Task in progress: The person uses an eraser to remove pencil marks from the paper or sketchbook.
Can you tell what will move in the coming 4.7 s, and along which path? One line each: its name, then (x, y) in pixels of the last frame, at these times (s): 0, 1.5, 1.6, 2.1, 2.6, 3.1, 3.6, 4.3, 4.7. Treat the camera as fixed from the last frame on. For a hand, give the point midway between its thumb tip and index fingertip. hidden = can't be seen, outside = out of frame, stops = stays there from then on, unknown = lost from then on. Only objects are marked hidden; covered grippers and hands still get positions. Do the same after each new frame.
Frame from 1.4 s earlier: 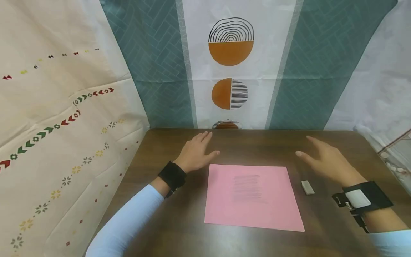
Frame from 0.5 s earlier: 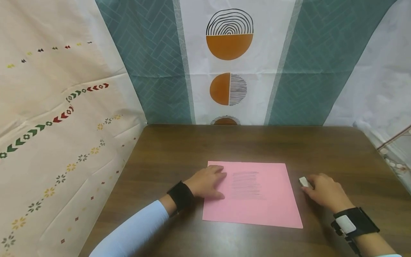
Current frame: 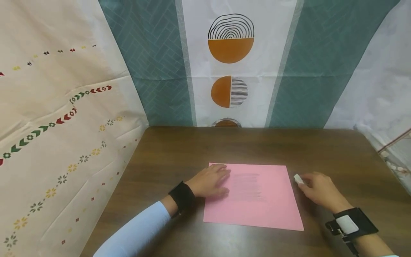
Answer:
white eraser: (299, 179) (251, 176) (251, 176) (246, 171) (239, 168) (232, 172) (230, 173) (257, 173) (258, 175)
left hand: (228, 181) (242, 176) (239, 176) (226, 188) (222, 192) stops
right hand: (297, 183) (245, 178) (245, 178) (242, 175) (236, 170) (229, 175) (231, 175) (255, 176) (256, 177)

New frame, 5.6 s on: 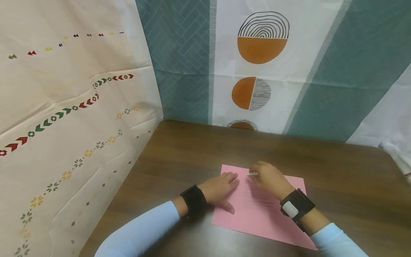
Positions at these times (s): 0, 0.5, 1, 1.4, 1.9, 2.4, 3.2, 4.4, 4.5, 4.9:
white eraser: (252, 174) (243, 177) (258, 177) (272, 178) (273, 179) (274, 179) (261, 174) (276, 179) stops
right hand: (250, 176) (244, 179) (260, 176) (273, 178) (274, 181) (274, 182) (257, 176) (274, 180) stops

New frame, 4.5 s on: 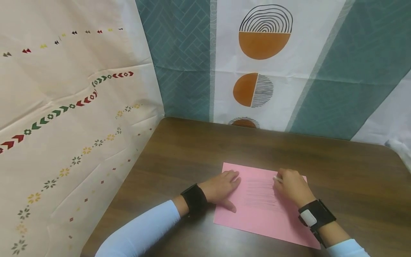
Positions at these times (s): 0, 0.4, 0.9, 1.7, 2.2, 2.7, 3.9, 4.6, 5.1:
white eraser: (277, 179) (277, 180) (277, 179) (262, 176) (244, 179) (281, 179) (281, 179) (259, 175) (264, 176)
right hand: (275, 180) (275, 181) (275, 181) (258, 176) (243, 181) (277, 179) (278, 179) (253, 177) (261, 177)

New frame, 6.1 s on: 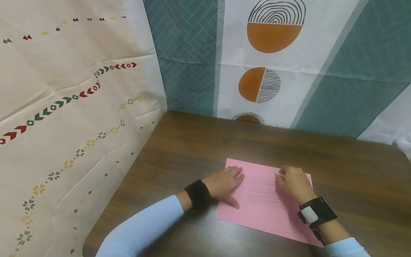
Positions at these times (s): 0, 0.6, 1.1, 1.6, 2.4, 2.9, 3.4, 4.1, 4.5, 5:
white eraser: (280, 175) (280, 175) (256, 175) (261, 177) (282, 179) (279, 177) (245, 179) (280, 179) stops
right hand: (278, 175) (276, 176) (252, 178) (258, 180) (278, 182) (275, 180) (247, 182) (278, 182) stops

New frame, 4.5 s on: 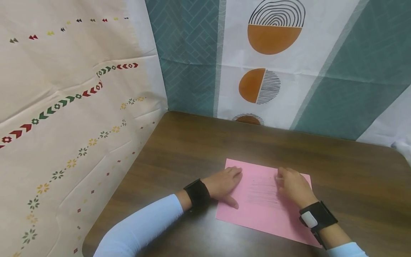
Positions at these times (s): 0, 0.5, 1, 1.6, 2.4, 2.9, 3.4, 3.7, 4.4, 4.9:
white eraser: (279, 178) (279, 179) (278, 177) (250, 176) (279, 177) (279, 178) (280, 178) (268, 176) (250, 179) (281, 180)
right hand: (278, 183) (277, 183) (274, 180) (251, 179) (276, 181) (276, 181) (276, 180) (263, 177) (251, 182) (279, 183)

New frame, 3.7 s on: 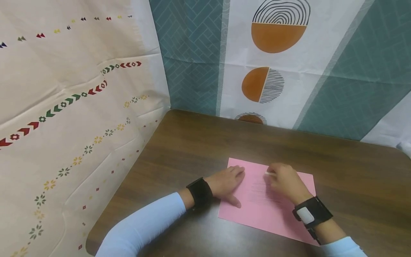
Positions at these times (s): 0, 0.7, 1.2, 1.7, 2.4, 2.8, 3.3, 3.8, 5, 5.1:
white eraser: (270, 174) (252, 177) (283, 179) (283, 179) (284, 178) (255, 176) (281, 178) stops
right hand: (266, 176) (254, 181) (282, 182) (281, 182) (279, 181) (256, 179) (280, 180) stops

